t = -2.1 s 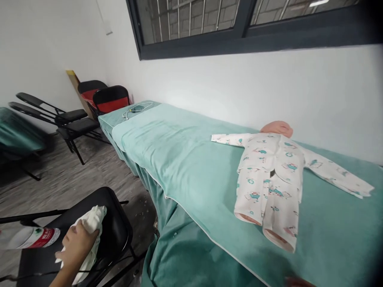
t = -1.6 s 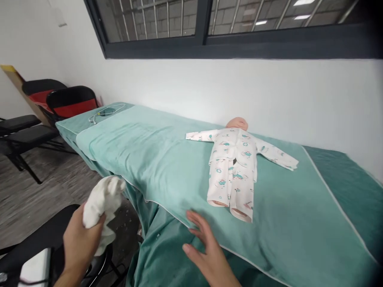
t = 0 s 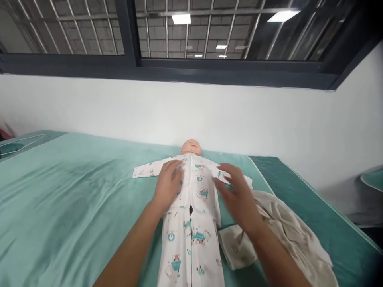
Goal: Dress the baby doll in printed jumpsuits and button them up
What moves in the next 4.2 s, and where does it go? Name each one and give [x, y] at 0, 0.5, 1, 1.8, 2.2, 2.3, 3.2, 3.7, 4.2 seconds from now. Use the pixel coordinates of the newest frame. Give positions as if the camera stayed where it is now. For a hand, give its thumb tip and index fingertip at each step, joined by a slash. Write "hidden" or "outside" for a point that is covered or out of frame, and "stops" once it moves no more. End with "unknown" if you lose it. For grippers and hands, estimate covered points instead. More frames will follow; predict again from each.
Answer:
left hand: [180, 168]/[184, 162] [186, 158]/[193, 155] [186, 159]/[192, 157] [187, 160]/[194, 157] [188, 163]/[195, 161] [189, 165]/[194, 164] [192, 168]/[190, 172] stops
right hand: [218, 177]/[217, 167] [197, 161]/[195, 158] [195, 160]/[189, 154] [196, 160]/[194, 157] [200, 160]/[196, 156] [200, 161]/[196, 159] [198, 165]/[193, 169] [195, 167]/[192, 169] [195, 167]/[193, 170]

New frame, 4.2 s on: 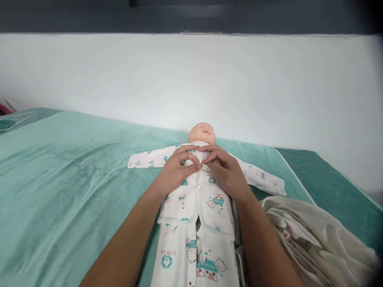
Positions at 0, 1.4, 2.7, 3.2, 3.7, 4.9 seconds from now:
white printed baby top: [199, 187] [198, 192] [198, 191] [198, 191] [223, 181] [227, 178]
left hand: [201, 164]/[200, 167] [203, 185]/[201, 186] [193, 186]/[196, 188] [199, 184]/[201, 189] [204, 173]/[202, 172] [164, 147]/[165, 141]
right hand: [209, 162]/[205, 166] [212, 162]/[205, 163] [201, 189]/[197, 183] [199, 187]/[200, 184] [235, 145]/[226, 150] [227, 154]/[228, 146]

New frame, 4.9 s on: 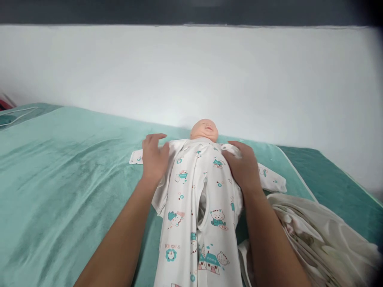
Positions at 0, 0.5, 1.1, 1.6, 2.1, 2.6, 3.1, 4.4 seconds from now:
white printed baby top: [230, 175] [163, 187] [236, 171] [238, 177] [240, 178] [163, 180] [164, 177] [168, 180]
left hand: [166, 144]/[167, 138] [178, 144]/[180, 142] [167, 147]/[175, 141] [172, 157]/[177, 144] [170, 156]/[174, 142] [164, 148]/[164, 152] [160, 147]/[163, 145] [159, 153]/[162, 149]
right hand: [230, 151]/[231, 143] [227, 150]/[220, 147] [248, 153]/[257, 150] [251, 180]/[254, 165] [242, 161]/[227, 153] [172, 153]/[174, 151] [174, 154]/[175, 148] [241, 166]/[240, 155]

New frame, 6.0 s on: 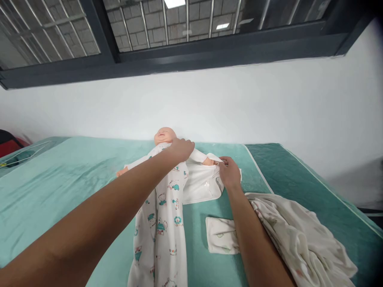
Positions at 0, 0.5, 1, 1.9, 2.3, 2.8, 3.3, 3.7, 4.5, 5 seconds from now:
white printed baby pants: [160, 227] [160, 227] [160, 227] [160, 227] [160, 218] [157, 227] [161, 233] [160, 239] [158, 240] [159, 244]
left hand: [183, 155]/[190, 150] [182, 156]/[188, 152] [193, 159]/[197, 156] [161, 155]/[165, 152] [158, 162]/[158, 155] [157, 165]/[156, 166] [149, 181]/[145, 185] [146, 193]/[140, 194] [139, 212]/[132, 222] outside/[137, 226]
right hand: [220, 162]/[218, 159] [218, 162]/[219, 157] [219, 158]/[216, 156] [211, 159]/[210, 159] [184, 163]/[183, 156] [163, 165]/[171, 169] [179, 183]/[191, 189] [177, 196]/[185, 198] [171, 208]/[180, 206] [173, 220]/[172, 215]

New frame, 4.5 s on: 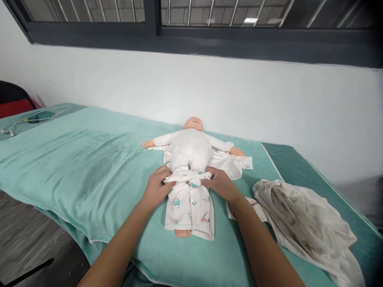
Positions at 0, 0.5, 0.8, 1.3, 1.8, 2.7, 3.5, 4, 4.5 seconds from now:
baby doll: [191, 148] [191, 148] [191, 148] [191, 148] [191, 148] [191, 148] [194, 145] [148, 128] [133, 129]
white printed baby pants: [190, 203] [192, 205] [190, 209] outside outside [51, 256] [129, 166] stops
left hand: [175, 178]/[169, 185] [188, 244]/[176, 187] [186, 221]/[180, 191] [148, 283]/[156, 256] outside [43, 275]/[54, 246] [186, 154]/[187, 155] [131, 124]/[138, 132] [116, 131]/[115, 135]
right hand: [200, 180]/[209, 181] [205, 190]/[204, 185] [195, 232]/[198, 208] outside unknown

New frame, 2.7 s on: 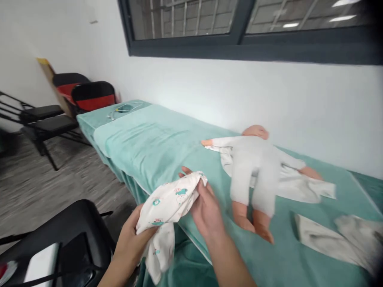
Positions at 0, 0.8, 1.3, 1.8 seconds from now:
baby doll: [255, 155] [258, 157] [213, 132] [194, 130]
white printed baby pants: [168, 211] [219, 164] stops
left hand: [159, 221]/[155, 205] [262, 165]/[254, 165] [210, 128]/[209, 134] [186, 130]/[182, 133]
right hand: [200, 176]/[191, 170] [266, 139]/[277, 138] [222, 117]/[223, 115] [209, 119]/[210, 121]

